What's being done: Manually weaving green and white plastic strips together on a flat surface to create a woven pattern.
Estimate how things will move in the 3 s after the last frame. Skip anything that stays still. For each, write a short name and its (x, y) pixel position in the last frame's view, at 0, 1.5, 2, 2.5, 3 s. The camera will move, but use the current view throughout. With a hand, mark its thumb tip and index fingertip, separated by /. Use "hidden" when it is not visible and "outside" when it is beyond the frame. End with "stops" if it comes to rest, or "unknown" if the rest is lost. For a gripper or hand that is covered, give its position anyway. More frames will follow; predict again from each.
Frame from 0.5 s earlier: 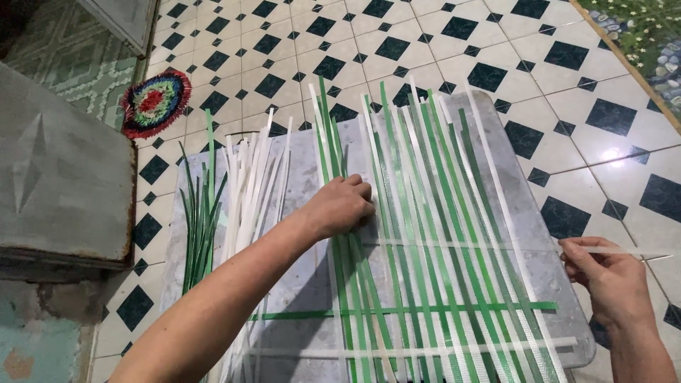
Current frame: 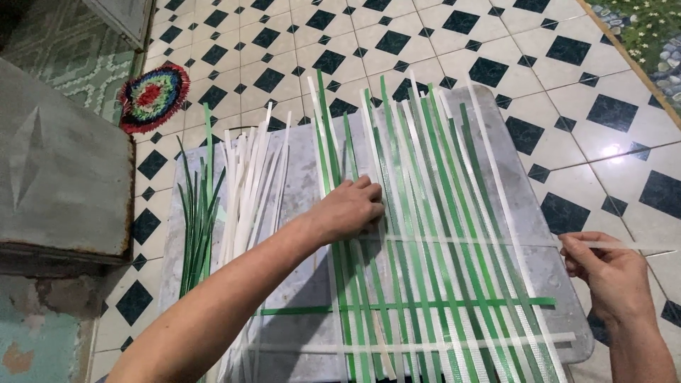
bunch of green and white plastic strips: (342, 243) (339, 244) (339, 244) (338, 244) (333, 227)
left hand: (372, 234)/(373, 220) (365, 233)/(367, 224) (364, 227)/(365, 225) (351, 212)/(356, 201) (365, 270)/(347, 234)

